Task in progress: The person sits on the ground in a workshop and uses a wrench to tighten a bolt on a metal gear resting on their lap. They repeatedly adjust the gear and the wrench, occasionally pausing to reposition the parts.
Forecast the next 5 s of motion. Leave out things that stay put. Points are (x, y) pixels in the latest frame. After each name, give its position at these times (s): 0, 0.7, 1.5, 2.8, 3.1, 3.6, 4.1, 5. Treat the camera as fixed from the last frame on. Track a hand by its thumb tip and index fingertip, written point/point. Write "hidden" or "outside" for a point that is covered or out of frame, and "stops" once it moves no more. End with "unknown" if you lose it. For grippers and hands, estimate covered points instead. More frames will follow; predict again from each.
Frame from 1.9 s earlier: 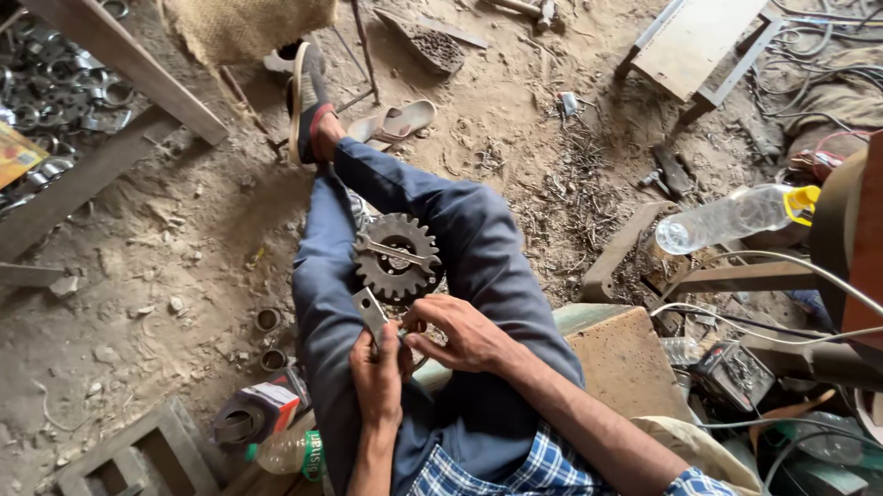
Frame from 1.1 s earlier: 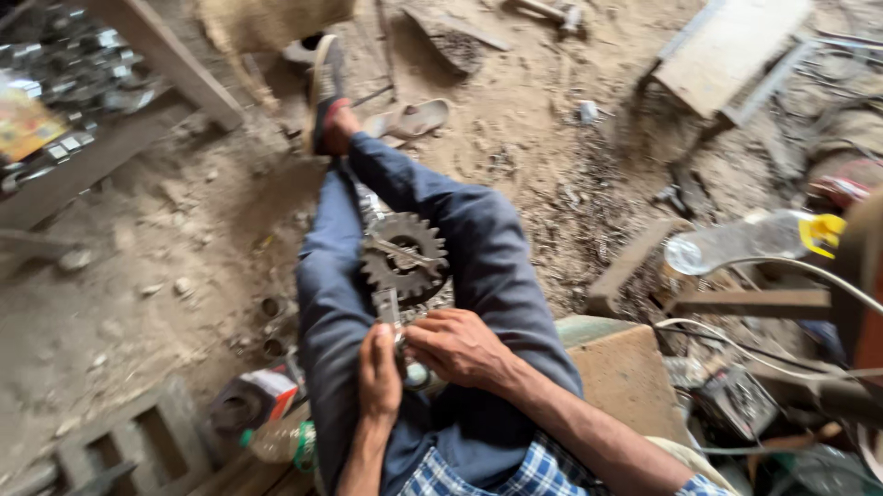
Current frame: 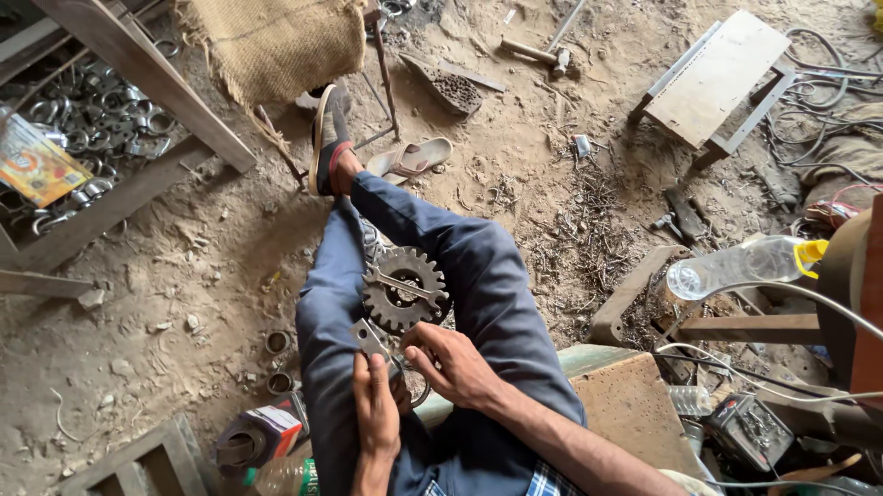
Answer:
metal clamp with flat bracket and bolt: (385, 361) (378, 344) (378, 345) (416, 337) (424, 349) (404, 334) stops
open-ended steel wrench: (406, 287) (406, 287) (390, 278) (430, 309) (424, 309) (419, 319) (428, 323) (419, 329)
left hand: (372, 357)/(383, 343) (394, 352)/(390, 338) (403, 352)/(390, 327) (427, 363)/(413, 322) (435, 373)/(426, 329) (420, 352)/(391, 322) (423, 351)/(405, 314) (418, 359)/(406, 323)
right hand: (406, 353)/(408, 349) (396, 338)/(397, 332) (425, 305)/(421, 295) (444, 300)/(431, 299) (441, 311)/(420, 309) (427, 318)/(416, 314) (442, 318)/(434, 313) (424, 330)/(418, 312)

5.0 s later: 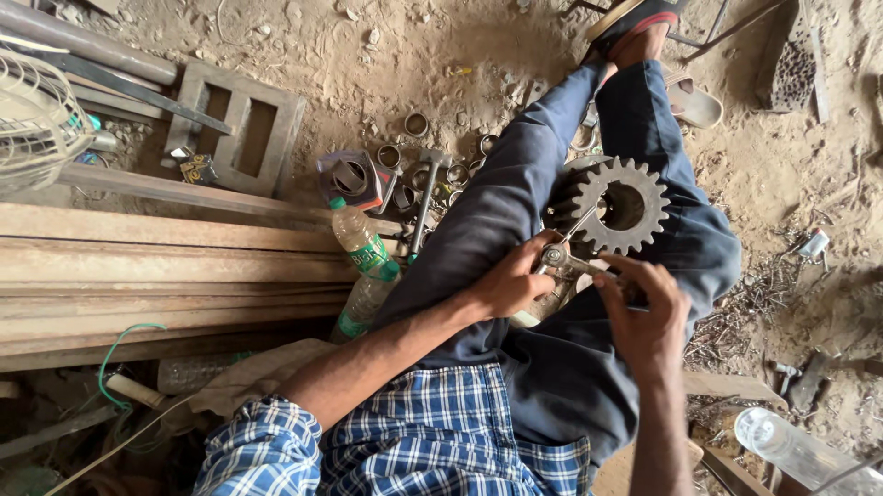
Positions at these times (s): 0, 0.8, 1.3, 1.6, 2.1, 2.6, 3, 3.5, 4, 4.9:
metal clamp with flat bracket and bolt: (555, 256) (566, 301) (562, 300) (562, 297) (565, 306) (566, 305) (565, 334) (566, 321) (568, 299) (552, 249)
open-ended steel wrench: (596, 271) (622, 296) (617, 295) (618, 291) (626, 303) (632, 302) (631, 326) (616, 309) (617, 312) (584, 279)
left hand: (548, 283)/(564, 245) (545, 328)/(576, 306) (536, 329)/(572, 314) (539, 325)/(576, 308) (541, 331)/(581, 314) (545, 328)/(584, 307) (533, 357)/(564, 351) (538, 348)/(572, 330) (548, 328)/(587, 281) (554, 276)/(564, 241)
right hand: (596, 276)/(607, 258) (621, 308)/(630, 289) (617, 311)/(623, 288) (619, 309)/(624, 285) (631, 321)/(630, 292) (637, 320)/(639, 294) (638, 339)/(633, 312) (621, 325)/(616, 298) (612, 326)/(629, 306) (584, 286)/(596, 279)

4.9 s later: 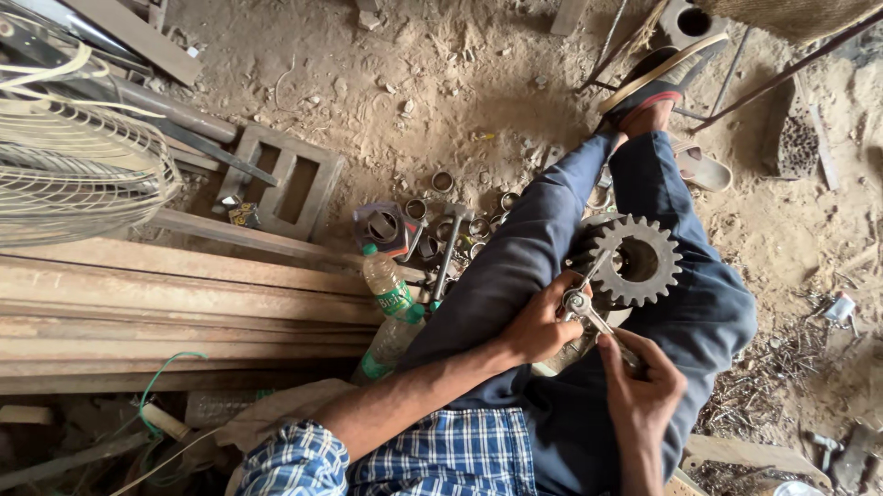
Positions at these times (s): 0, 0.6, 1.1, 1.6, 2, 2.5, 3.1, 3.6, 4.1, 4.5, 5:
metal clamp with flat bracket and bolt: (575, 302) (585, 392) (578, 405) (577, 404) (578, 407) (578, 411) (580, 411) (589, 395) (576, 322) (575, 319) (553, 289)
open-ended steel wrench: (607, 332) (650, 391) (634, 378) (635, 376) (626, 376) (616, 382) (612, 382) (632, 384) (614, 343) (599, 354) (667, 321)
left hand: (578, 328)/(587, 295) (550, 409)/(592, 405) (544, 419)/(583, 431) (538, 417)/(580, 435) (534, 422)/(579, 443) (543, 425)/(586, 442) (551, 425)/(569, 424) (566, 415)/(591, 401) (575, 344)/(590, 314) (570, 342)/(582, 318) (562, 314)/(571, 288)
right hand: (607, 339)/(618, 333) (656, 406)/(650, 376) (635, 392)/(630, 370) (639, 393)/(633, 369) (625, 393)/(618, 373) (610, 394)/(612, 370) (605, 395)/(606, 372) (631, 396)/(635, 372) (613, 348)/(631, 345) (595, 360)/(611, 365) (669, 331)/(674, 322)

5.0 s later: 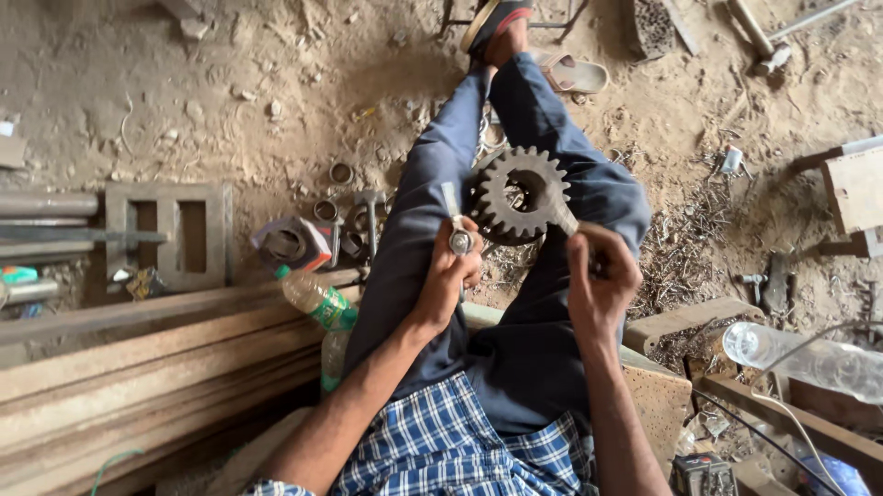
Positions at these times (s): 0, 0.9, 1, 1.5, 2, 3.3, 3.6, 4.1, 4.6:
metal clamp with flat bracket and bolt: (459, 240) (483, 243) (484, 252) (486, 243) (498, 242) (497, 250) (496, 241) (499, 250) (498, 237)
open-ended steel wrench: (573, 229) (530, 190) stops
left hand: (475, 260)/(476, 232) (500, 261)/(484, 244) (493, 261)/(481, 242) (484, 255)/(469, 230) (496, 249)/(484, 227) (506, 246)/(511, 220) (496, 245)/(492, 225) (504, 251)/(508, 228) (494, 238)/(493, 226)
right hand: (574, 238)/(577, 228) (514, 236)/(533, 196) (507, 247)/(526, 202) (517, 267)/(525, 240) (517, 251)/(518, 238) (519, 247)/(526, 234) (519, 255)/(528, 238) (521, 245)/(527, 235) (518, 245)/(522, 234)

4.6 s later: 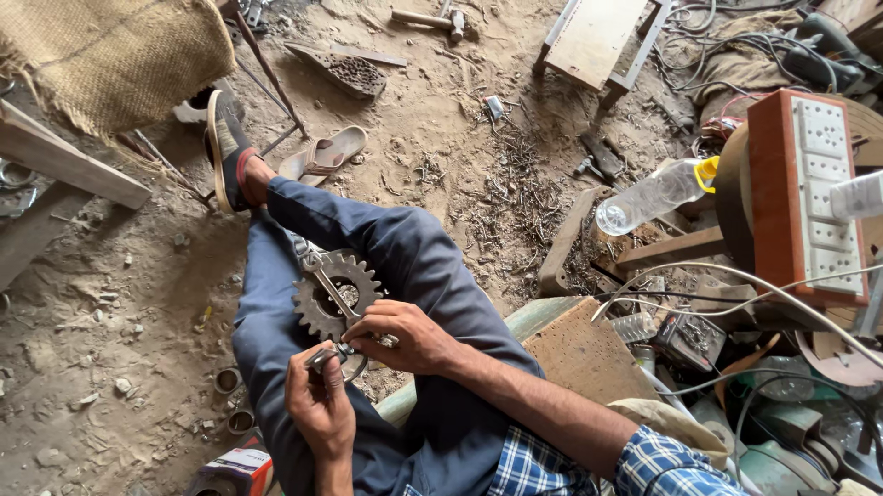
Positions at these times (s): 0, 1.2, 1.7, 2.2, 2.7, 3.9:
metal clamp with flat bracket and bolt: (335, 355) (330, 357) (339, 361) (335, 356) (320, 363) (315, 358)
left hand: (333, 359)/(330, 347) (338, 357)/(334, 355) (343, 357)/(337, 348) (337, 356)/(334, 351) (299, 366)/(319, 375) (312, 381)/(324, 359)
right hand: (353, 349)/(348, 338) (361, 349)/(355, 340) (365, 348)/(364, 339) (360, 350)/(354, 339) (350, 368)/(354, 351) (349, 367)/(342, 343)

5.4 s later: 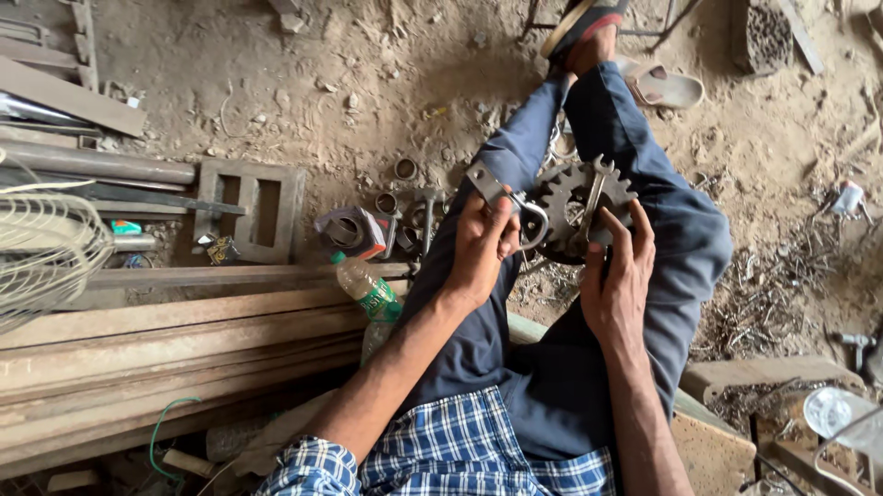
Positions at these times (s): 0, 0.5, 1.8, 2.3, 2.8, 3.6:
metal clamp with flat bracket and bolt: (508, 205) (521, 206) (506, 198) hidden hidden (457, 143)
left hand: (504, 201)/(509, 195) (525, 216)/(527, 194) (530, 206)/(505, 176) unknown
right hand: (594, 246)/(606, 211) (581, 246)/(609, 207) (571, 263)/(615, 208) (569, 254)/(585, 209) (564, 252)/(597, 204) (537, 252)/(564, 209)

